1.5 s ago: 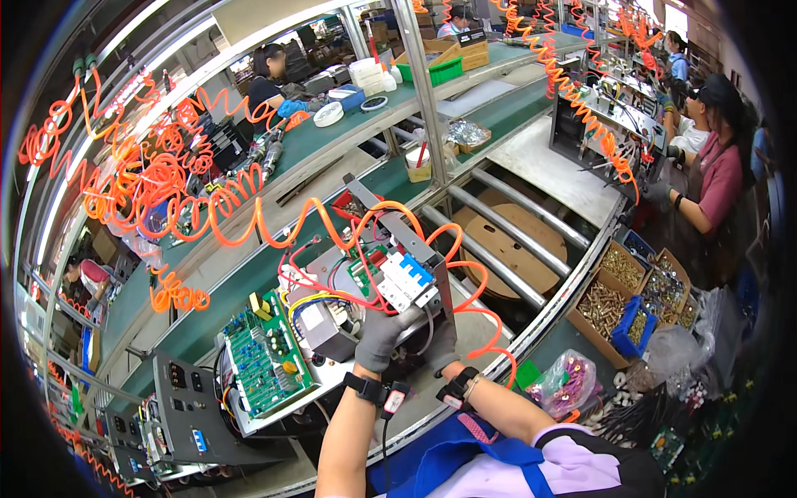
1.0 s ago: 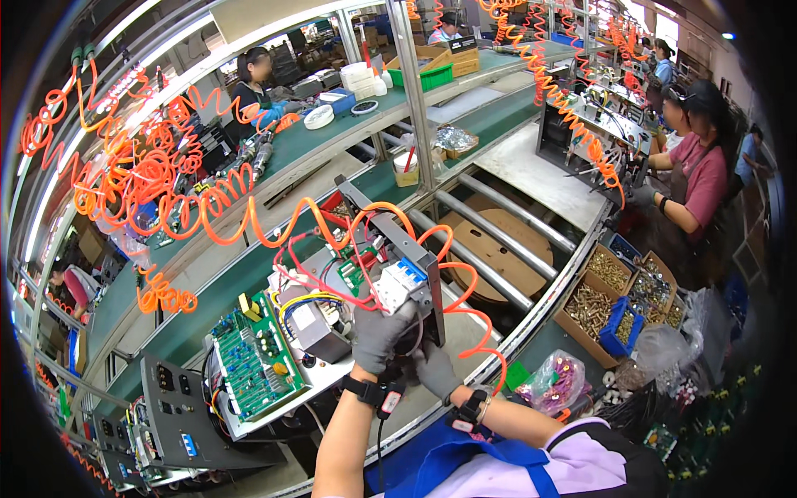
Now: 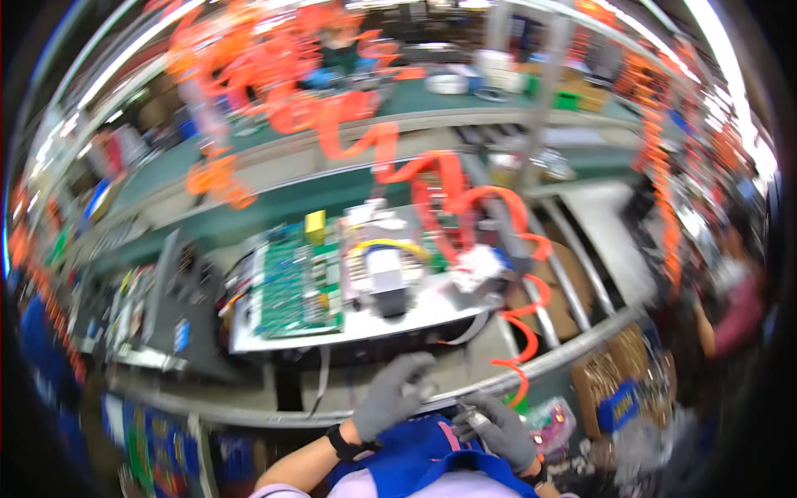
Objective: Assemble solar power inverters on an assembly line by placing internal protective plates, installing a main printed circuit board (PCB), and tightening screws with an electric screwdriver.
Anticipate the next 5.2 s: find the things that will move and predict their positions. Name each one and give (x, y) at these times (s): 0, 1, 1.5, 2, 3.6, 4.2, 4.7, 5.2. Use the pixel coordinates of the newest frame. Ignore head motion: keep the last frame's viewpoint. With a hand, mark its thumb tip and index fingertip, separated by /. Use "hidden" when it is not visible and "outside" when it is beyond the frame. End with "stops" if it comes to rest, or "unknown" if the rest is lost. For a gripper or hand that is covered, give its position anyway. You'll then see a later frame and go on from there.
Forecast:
left hand: (431, 390)/(430, 362) (160, 453)/(158, 457) outside outside (144, 458)/(145, 455) (157, 455)/(160, 452) (162, 436)/(172, 438) (174, 420)/(178, 425)
right hand: (474, 418)/(466, 403) (253, 408)/(259, 402) (222, 395)/(226, 390) (227, 404)/(234, 398) (275, 439)/(280, 427) (256, 438)/(269, 423) (248, 434)/(266, 420) (249, 430)/(251, 420)

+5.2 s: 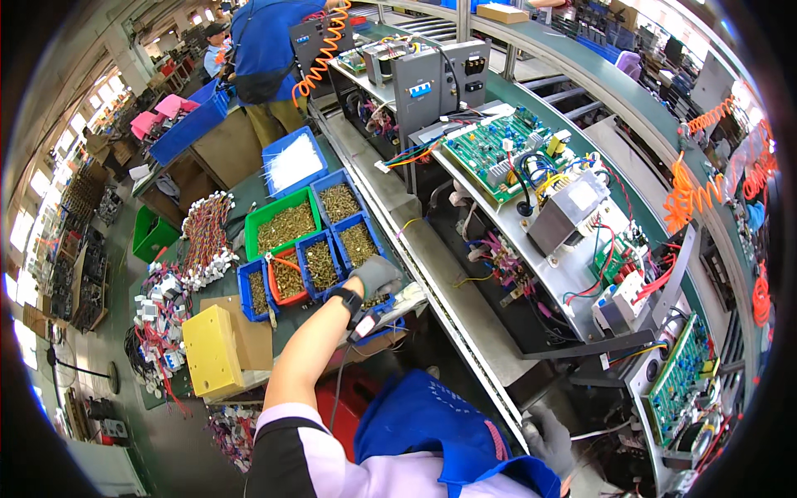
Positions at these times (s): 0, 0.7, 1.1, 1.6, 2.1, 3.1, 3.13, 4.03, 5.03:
left hand: (399, 270)/(397, 279) (358, 248)/(373, 252) (287, 252)/(303, 257) (337, 342)/(347, 340) (332, 370)/(341, 366) (305, 285)/(319, 285) (305, 285)/(319, 285) (296, 290)/(309, 290) (293, 296)/(307, 296)
right hand: (530, 429)/(532, 415) (531, 428)/(534, 416) (520, 405)/(524, 390) (471, 368)/(474, 353) (345, 281)/(345, 268) (329, 237)/(324, 239) (330, 232)/(323, 238) (339, 238)/(336, 240) (330, 255)/(329, 260)

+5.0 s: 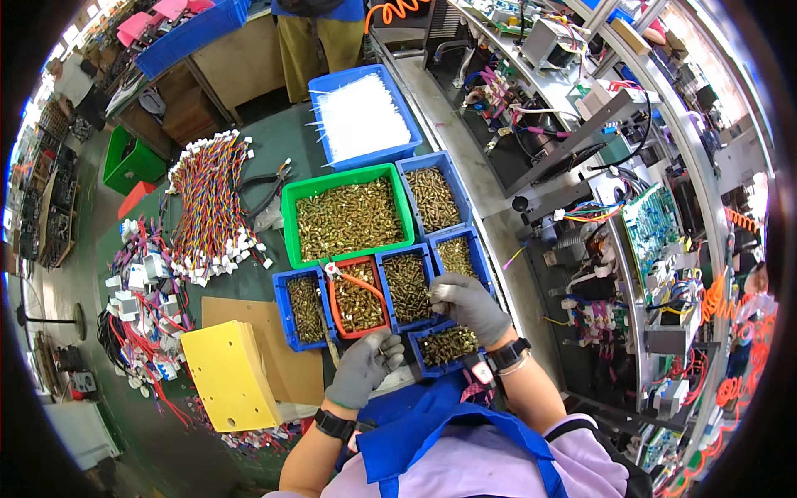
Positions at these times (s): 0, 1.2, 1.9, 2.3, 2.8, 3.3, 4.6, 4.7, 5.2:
right hand: (438, 291)/(430, 293) (502, 312)/(504, 301) (408, 303)/(409, 302) (410, 314)/(411, 309) (407, 309)/(408, 303) (409, 309)/(409, 305) (454, 307)/(455, 290) (430, 310)/(429, 298) (411, 297)/(410, 293)

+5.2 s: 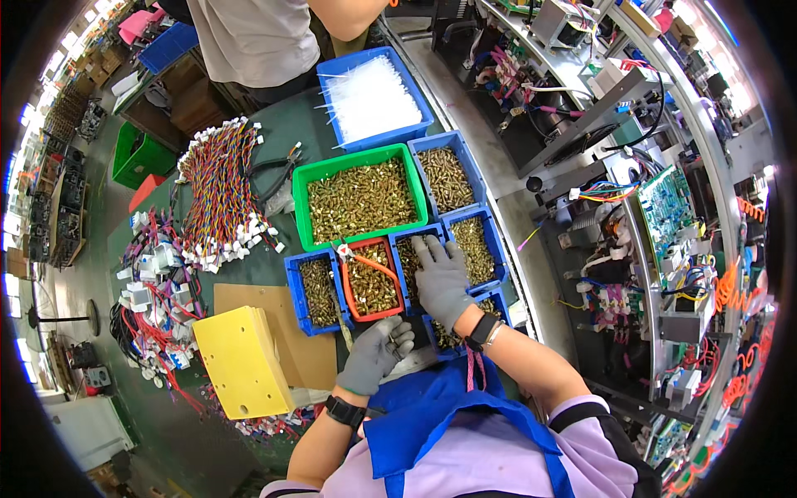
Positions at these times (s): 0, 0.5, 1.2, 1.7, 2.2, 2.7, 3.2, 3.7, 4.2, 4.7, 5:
right hand: (425, 278)/(424, 275) (470, 292)/(478, 285) (514, 310)/(517, 294) (428, 294)/(424, 293) (434, 294)/(431, 290) (449, 285)/(452, 281) (429, 275)/(412, 256) (434, 288)/(429, 266) (415, 292)/(411, 275) (426, 326)/(415, 303) (423, 322)/(416, 299)

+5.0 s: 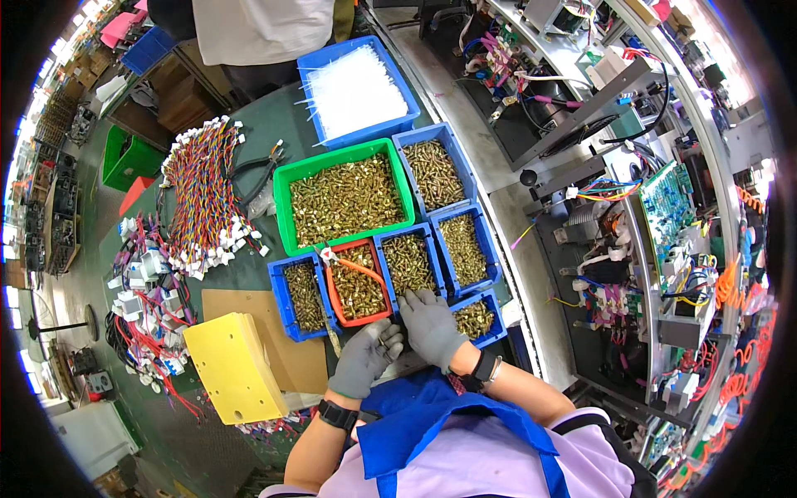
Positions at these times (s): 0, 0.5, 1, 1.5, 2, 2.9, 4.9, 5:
right hand: (413, 324)/(405, 301) (420, 306)/(424, 272) (394, 289)/(395, 252) (420, 279)/(410, 249) (406, 311)/(402, 293) (425, 271)/(425, 259) (426, 255)/(427, 247) (426, 255)/(427, 248)

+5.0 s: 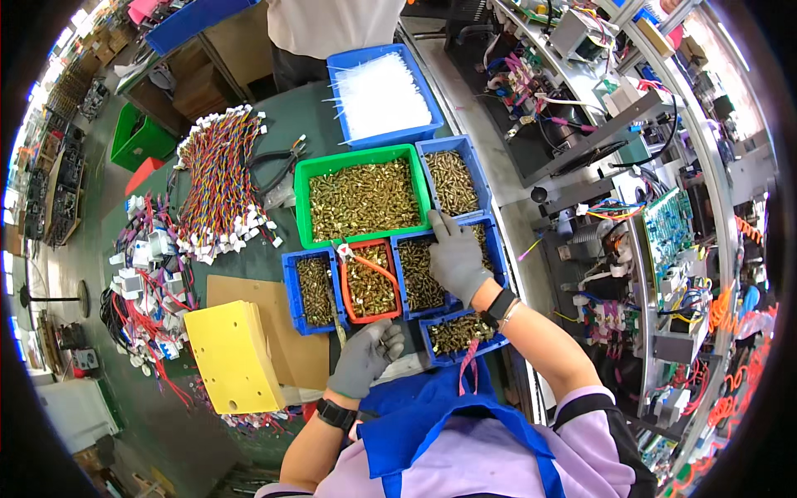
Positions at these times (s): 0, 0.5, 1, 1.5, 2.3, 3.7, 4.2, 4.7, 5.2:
handful of brass screws: hidden hidden hidden hidden hidden hidden hidden (452, 375) (472, 400)
left hand: (377, 328)/(388, 323) (382, 328)/(392, 324) (390, 332)/(398, 328) (391, 334)/(402, 329) (381, 329)/(391, 324) (395, 327)/(404, 325) (429, 348)/(438, 337) (460, 359)/(471, 356) (457, 378)/(486, 383)
right hand: (438, 260)/(439, 253) (447, 263)/(442, 253) (523, 285)/(520, 280) (513, 302)/(513, 294) (438, 279)/(439, 273) (434, 299)/(432, 294) (453, 377)/(454, 364) (487, 393)/(488, 381) (504, 440)/(506, 430)

